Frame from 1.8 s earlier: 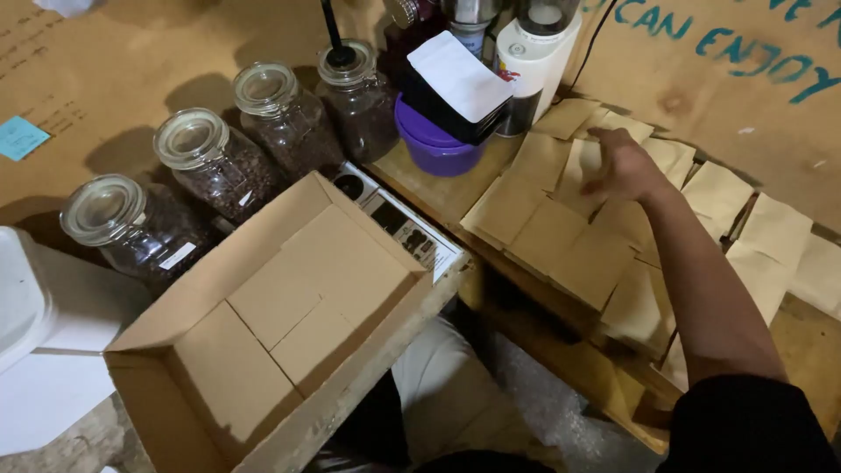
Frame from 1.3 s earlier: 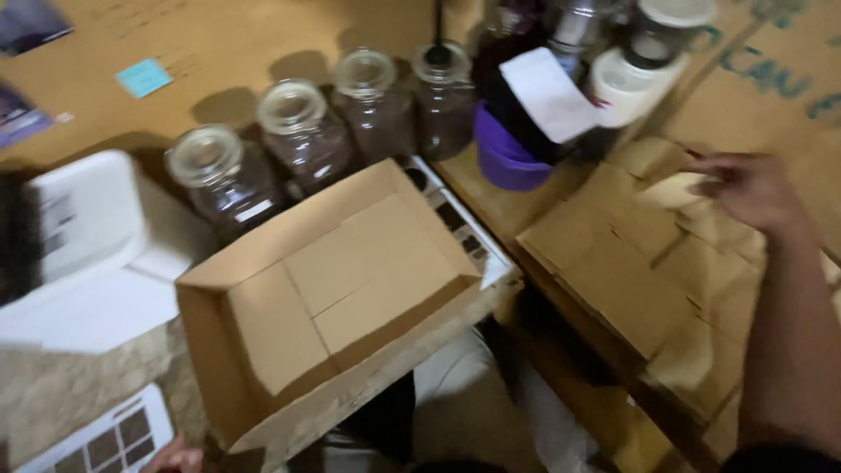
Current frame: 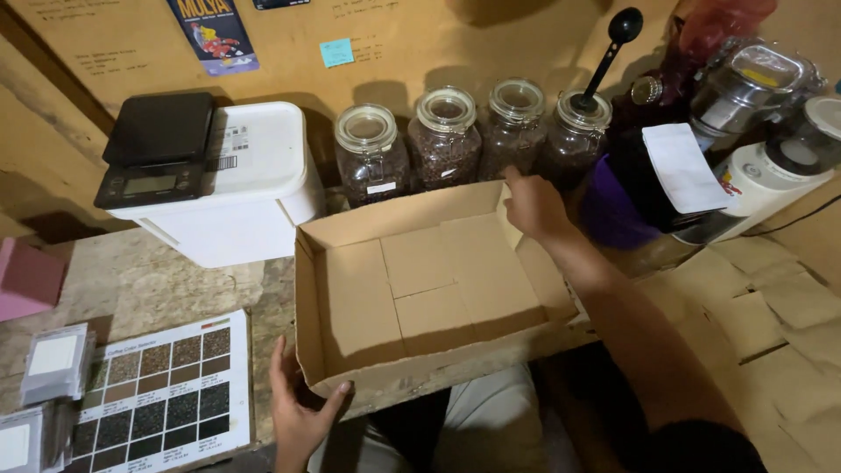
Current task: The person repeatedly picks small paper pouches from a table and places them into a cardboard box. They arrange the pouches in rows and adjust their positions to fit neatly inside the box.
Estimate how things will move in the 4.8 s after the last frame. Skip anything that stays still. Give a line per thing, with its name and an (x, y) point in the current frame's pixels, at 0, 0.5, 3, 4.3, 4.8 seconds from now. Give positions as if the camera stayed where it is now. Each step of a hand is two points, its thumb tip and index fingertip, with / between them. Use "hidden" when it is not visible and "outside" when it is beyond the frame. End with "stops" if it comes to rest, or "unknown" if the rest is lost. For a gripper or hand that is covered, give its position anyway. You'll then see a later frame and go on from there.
small tan paper pouch: hidden hidden (759, 265) (528, 221) (502, 200)
left hand: (344, 383)/(281, 335) (343, 383)/(285, 336) (327, 390)/(278, 341) (546, 269)/(515, 206) (515, 235)/(487, 190)
right hand: (512, 201)/(514, 188) (512, 195)/(516, 178) (805, 256)/(814, 251) (553, 249)/(565, 237) (529, 284)/(545, 250)

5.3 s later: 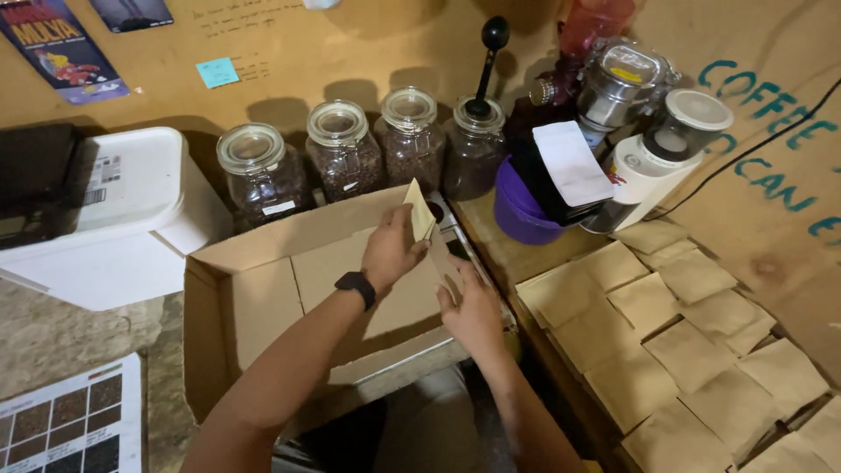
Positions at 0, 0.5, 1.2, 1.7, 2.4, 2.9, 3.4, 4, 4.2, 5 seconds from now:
small tan paper pouch: (552, 292) (552, 292) (559, 292) (549, 299) (547, 295) (517, 258) (436, 230) (419, 218) stops
left hand: (428, 244)/(410, 205) (441, 247)/(413, 203) (453, 250)/(415, 190) (445, 247)/(412, 189) (438, 248)/(413, 198) (458, 270)/(445, 218) (437, 273)/(425, 209) (419, 251)/(404, 210) (419, 258)/(401, 217) (420, 253)/(402, 218)
right hand: (439, 292)/(449, 258) (447, 286)/(462, 259) (561, 302)/(595, 271) (605, 287)/(607, 265) (559, 292)/(585, 266) (545, 249)/(548, 246) (444, 247)/(461, 238) (423, 275)/(435, 271) (424, 276)/(435, 274) (425, 279)/(436, 278)

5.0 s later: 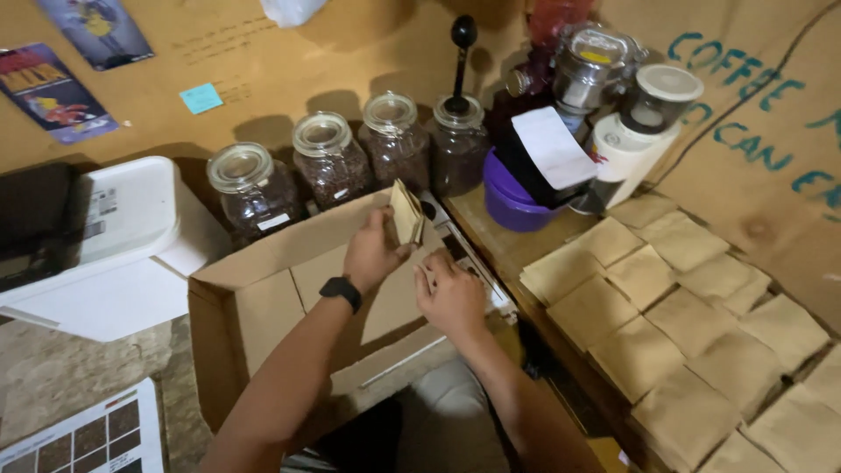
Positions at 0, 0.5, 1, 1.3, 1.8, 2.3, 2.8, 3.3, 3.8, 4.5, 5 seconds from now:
small tan paper pouch: (557, 272) (557, 272) (557, 268) (554, 269) (558, 259) (497, 216) (437, 220) (401, 215) (407, 216) (405, 214) (414, 216)
left hand: (412, 248)/(391, 215) (421, 256)/(396, 217) (416, 276)/(389, 234) (417, 275)/(387, 235) (420, 275)/(389, 230) (452, 260)/(429, 201) (441, 252)/(422, 195) (415, 244)/(386, 195) (412, 252)/(398, 214) (425, 238)/(394, 187) (433, 241)/(414, 192)
right hand: (417, 270)/(428, 269) (498, 245)/(497, 239) (562, 280)/(584, 241) (560, 280)/(581, 234) (570, 242)/(577, 220) (522, 205)/(523, 201) (442, 210)/(447, 205) (437, 246)/(448, 235) (435, 254)/(441, 246) (434, 255)/(443, 240) (439, 249)/(449, 239)

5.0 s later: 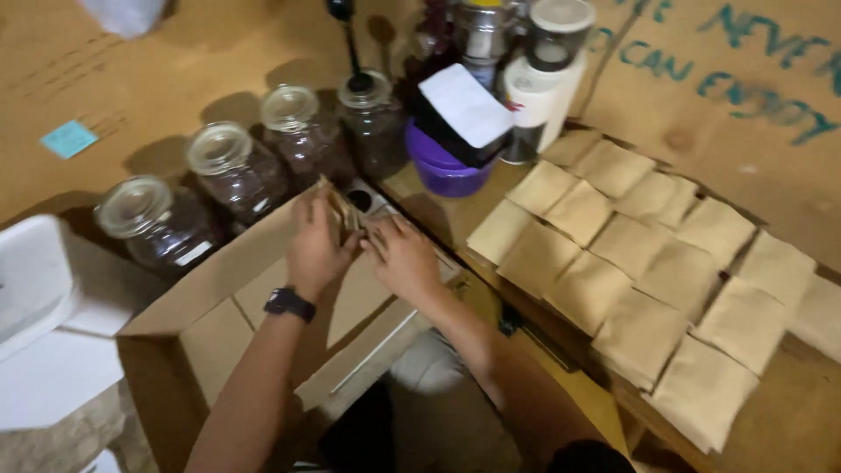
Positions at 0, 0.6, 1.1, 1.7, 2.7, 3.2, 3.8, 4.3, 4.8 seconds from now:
stack of tan paper pouches: (703, 392) (703, 392) (703, 392) (712, 380) (707, 392) (704, 391) (760, 409) (763, 410) (381, 322)
yellow wooden cabinet door: hidden (571, 377) (571, 377) (571, 377) (571, 377) (568, 378) (575, 392) (590, 420) hidden
left hand: (360, 234)/(327, 189) (416, 231)/(396, 195) (591, 347)/(585, 318) (677, 435)/(699, 421) outside/(694, 451) outside/(698, 451) outside outside/(623, 472) (387, 372)/(354, 316)
right hand: (365, 241)/(375, 228) (571, 357)/(577, 339) (710, 411)/(756, 415) (691, 399)/(745, 402) (682, 395)/(730, 405) (686, 390)/(724, 400) (744, 435)/(796, 429) (741, 422)/(796, 425) (401, 319)/(409, 282)

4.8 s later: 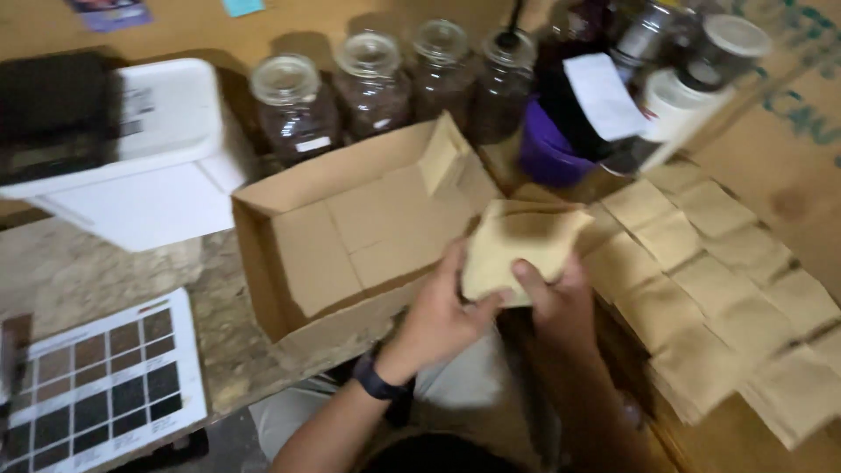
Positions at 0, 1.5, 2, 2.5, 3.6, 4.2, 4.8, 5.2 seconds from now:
stack of tan paper pouches: (519, 250) (328, 243) (353, 261) (356, 263) (370, 252) stops
small tan paper pouch: hidden hidden hidden hidden (369, 232) (381, 164) (437, 151) (434, 150)
left hand: (511, 295)/(488, 237) (409, 307)/(407, 271) (533, 373)/(579, 319) (535, 362)/(568, 347) (349, 283)/(326, 263) (388, 193)/(377, 179) (441, 187)/(420, 163) (444, 185)/(421, 160)
right hand: (517, 260)/(531, 231) (342, 240)/(337, 211) (313, 226)/(318, 203) (325, 239)/(334, 222) (389, 234)/(392, 234) (469, 192)/(478, 184) (456, 211)/(470, 201) (458, 206)/(470, 200)

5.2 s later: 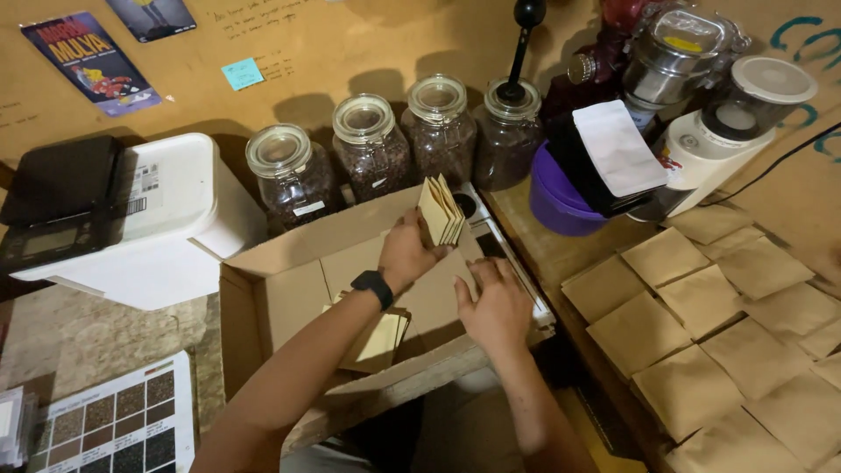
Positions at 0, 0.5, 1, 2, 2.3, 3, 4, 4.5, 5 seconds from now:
stack of tan paper pouches: (374, 338) (374, 338) (374, 338) (374, 338) (374, 338) (374, 338) (374, 338) (374, 338) (354, 339)
small tan paper pouch: hidden hidden (352, 343) (421, 288) (447, 260) (470, 263) stops
left hand: (446, 249)/(423, 222) (421, 259)/(405, 241) (347, 339)/(332, 325) (411, 289)/(402, 263) (464, 308)/(434, 252) (477, 301)/(455, 266) (438, 312)/(427, 285) (346, 350)/(324, 330) (326, 335)/(320, 324)
right hand: (456, 278)/(471, 270) (459, 278)/(473, 269) (457, 277)/(473, 270) (423, 311)/(433, 314) (449, 309)/(453, 312) (487, 301)/(502, 274) (490, 302)/(495, 280) stops

